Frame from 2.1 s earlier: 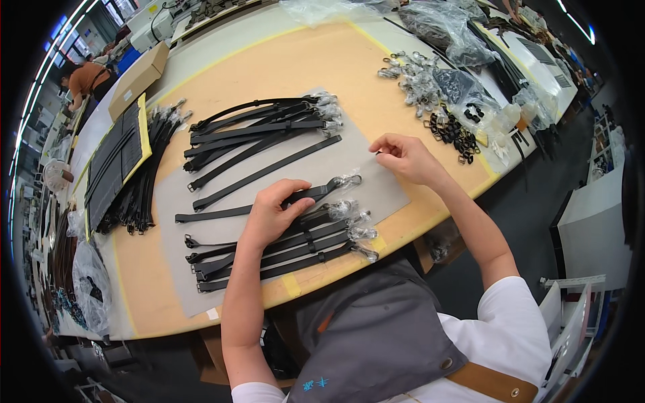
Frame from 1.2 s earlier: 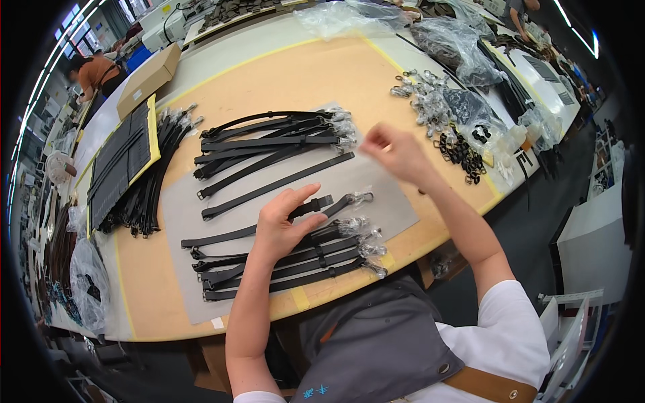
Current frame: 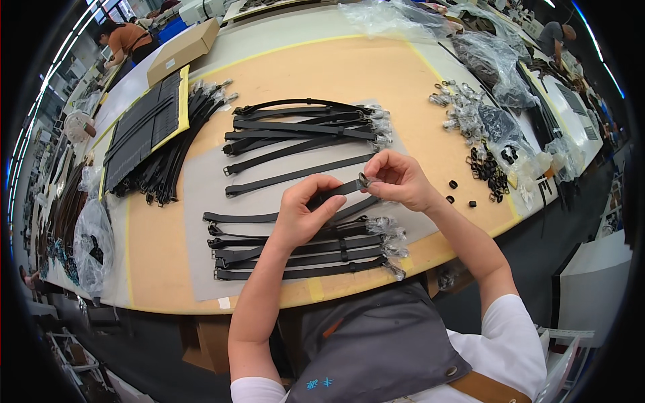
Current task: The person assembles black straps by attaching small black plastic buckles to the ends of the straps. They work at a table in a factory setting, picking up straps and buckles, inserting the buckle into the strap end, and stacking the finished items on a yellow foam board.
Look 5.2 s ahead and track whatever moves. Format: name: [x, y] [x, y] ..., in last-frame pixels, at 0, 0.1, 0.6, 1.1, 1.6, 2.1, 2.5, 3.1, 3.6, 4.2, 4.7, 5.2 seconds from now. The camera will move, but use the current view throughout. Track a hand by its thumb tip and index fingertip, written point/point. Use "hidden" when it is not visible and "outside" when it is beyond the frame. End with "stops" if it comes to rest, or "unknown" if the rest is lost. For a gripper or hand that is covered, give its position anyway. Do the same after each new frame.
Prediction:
black strap with buckle: [282, 216] [283, 216] [282, 225] [283, 227] [283, 225] [280, 233] [281, 233] [283, 232] [284, 229] [288, 226] [286, 224] [279, 223]
black strap with buckle: [300, 173] [300, 173] [300, 173] [300, 173] [300, 173] [300, 173] [300, 173] [300, 173] [300, 173] [300, 173] [301, 174] [291, 189]
plastic-wrapped metal snap hook: [367, 182] [365, 184] [355, 202] [363, 213] hidden hidden hidden [370, 210] hidden hidden [387, 197] [389, 197]
left hand: [342, 201]/[338, 189] [340, 201]/[337, 187] [345, 209]/[339, 196] [351, 219]/[349, 209] [349, 218]/[345, 204] [347, 218]/[342, 205] [348, 218]/[342, 207] [348, 221]/[346, 209] [350, 222]/[347, 211] [354, 226]/[350, 211] [354, 220]/[345, 208] [342, 199]/[344, 186]
right hand: [371, 190]/[370, 175] [368, 191]/[368, 175] [362, 199]/[356, 188] [361, 206]/[354, 201] [353, 207]/[355, 211] [353, 206]/[358, 212] [351, 207]/[356, 212] [353, 215]/[356, 212] [353, 213]/[355, 218] [351, 217]/[357, 225] [375, 165]/[372, 165] [362, 187]/[367, 179]

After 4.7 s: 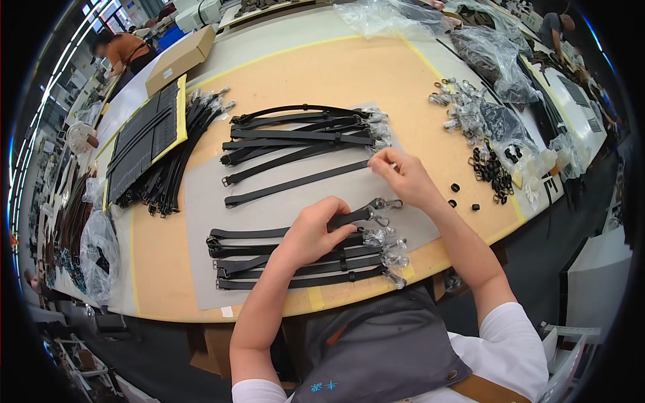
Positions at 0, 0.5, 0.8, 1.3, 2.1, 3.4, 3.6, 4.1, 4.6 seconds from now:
black strap with buckle: [300, 181] [295, 197] [290, 206] [295, 207] [284, 214] [289, 221] [285, 221] stops
small black loop: [455, 187] [455, 187] [441, 185] [415, 179] [365, 184] hidden hidden hidden hidden
plastic-wrapped metal snap hook: hidden hidden hidden hidden hidden [418, 139] [395, 164] [373, 172] [367, 179]
left hand: [353, 228]/[344, 216] [340, 207]/[342, 193] [336, 208]/[339, 191] [340, 212]/[344, 195] [325, 206]/[330, 189] [335, 215]/[338, 200] [335, 207]/[332, 193] stops
right hand: [373, 171]/[371, 171] [361, 193]/[366, 185] [417, 175]/[422, 165] [417, 176]/[412, 172] [372, 177]/[359, 173] [421, 145]/[411, 132] [397, 165]/[390, 151] [374, 169]/[371, 160] [369, 173]/[359, 172]

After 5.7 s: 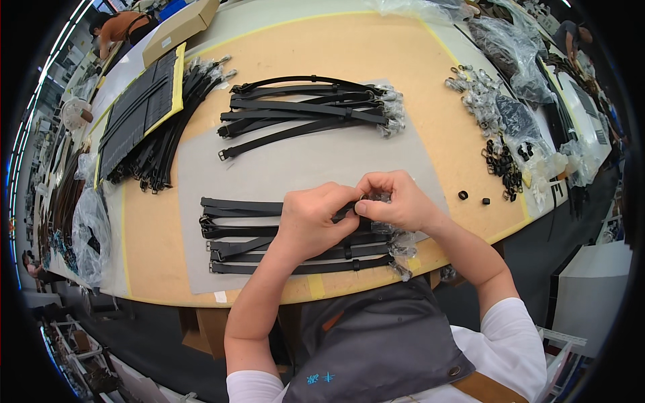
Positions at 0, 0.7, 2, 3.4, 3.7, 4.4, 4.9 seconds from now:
plastic-wrapped metal snap hook: [377, 196] hidden hidden [401, 188] [402, 187] hidden hidden
left hand: [352, 209]/[355, 198] [352, 213]/[349, 199] [354, 214]/[349, 201] [342, 223]/[351, 196] [336, 224]/[344, 199] [344, 218]/[349, 180] [283, 264]/[276, 219]
right hand: [357, 206]/[357, 204] [360, 199]/[362, 206] [358, 200]/[361, 207] [359, 213]/[357, 222] [363, 208]/[367, 221] [354, 250]/[346, 185] [356, 245]/[349, 224]

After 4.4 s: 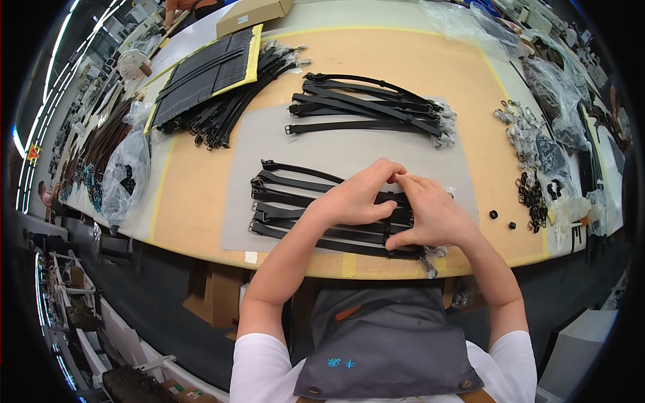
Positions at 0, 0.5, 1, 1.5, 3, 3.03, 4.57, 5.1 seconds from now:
bundle of black straps with hooks: [341, 224] [344, 221] [300, 141] [255, 109] [257, 99] [257, 99] hidden hidden
bundle of black straps with hooks: [371, 107] [371, 107] [371, 107] [366, 105] [364, 143] [361, 147] [265, 88] [266, 83]
left hand: [389, 207]/[400, 175] [322, 239]/[326, 196] [265, 174]/[266, 146] [234, 134]/[229, 128] [323, 151]/[317, 111] [328, 156]/[326, 115] [247, 111]/[237, 103] [243, 105]/[233, 97]
right hand: [391, 238]/[397, 179] [392, 236]/[390, 216] [359, 106]/[342, 100] [308, 109]/[300, 88] [357, 156]/[366, 137] [357, 161]/[366, 142] [295, 124]/[293, 118] [287, 106]/[290, 97]

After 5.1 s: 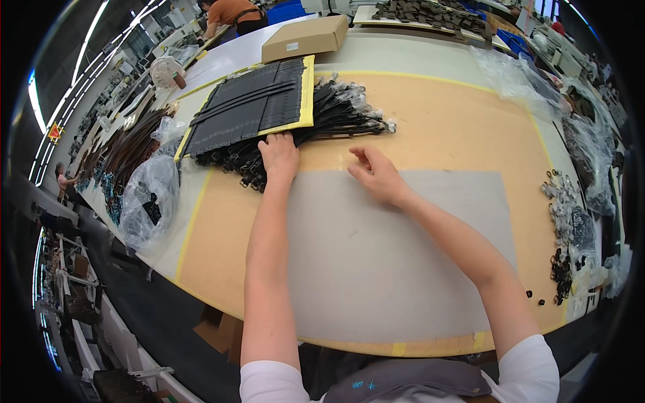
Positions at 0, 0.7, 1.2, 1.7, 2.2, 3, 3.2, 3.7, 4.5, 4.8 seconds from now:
bundle of black straps with hooks: [324, 129] [318, 144] [314, 149] [314, 149] [314, 149] [314, 149] [314, 149] [314, 149] [309, 125] [313, 128]
yellow board covered with black strips: [250, 104] [250, 104] [249, 103] [266, 107] [312, 124] [448, 227] [452, 255] [447, 253] [444, 248] [443, 250]
left hand: [295, 149]/[284, 137] [314, 160]/[287, 139] [323, 162]/[293, 137] [319, 155]/[295, 132] [259, 169]/[265, 160] [312, 255]/[341, 237] [329, 278]/[359, 261] [329, 194]/[320, 154] [292, 148]/[281, 133] [294, 152]/[289, 137]
right hand: [353, 167]/[355, 155] [321, 122]/[324, 132] [306, 114]/[299, 114] [334, 126]/[325, 118] [426, 169]/[412, 154] [545, 318]/[536, 294] [537, 340]/[532, 318] [526, 338]/[520, 320] [527, 337]/[519, 326] [527, 337]/[518, 326]

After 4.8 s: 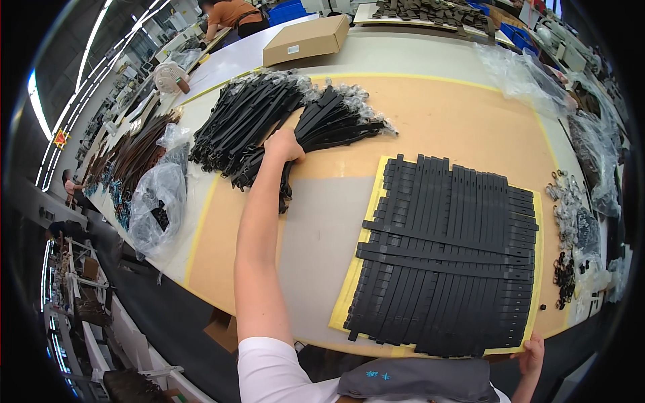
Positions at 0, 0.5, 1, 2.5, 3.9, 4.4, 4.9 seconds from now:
bundle of black straps with hooks: [314, 134] [320, 134] [271, 60] [260, 122] stops
yellow board covered with black strips: [444, 255] [443, 254] [444, 256] [446, 254] [434, 240] [419, 234] [436, 244]
left hand: [297, 160]/[291, 144] [294, 147]/[293, 135] [255, 59]/[253, 50] [280, 129]/[286, 117] [309, 201]/[307, 215] [304, 205]/[302, 216] [337, 217]/[324, 205]
right hand: [528, 340]/[520, 329] [527, 338]/[520, 327] [527, 340]/[521, 328] [530, 338]/[522, 329] [512, 304]/[502, 296] [507, 292]/[505, 279] [510, 298]/[512, 285]

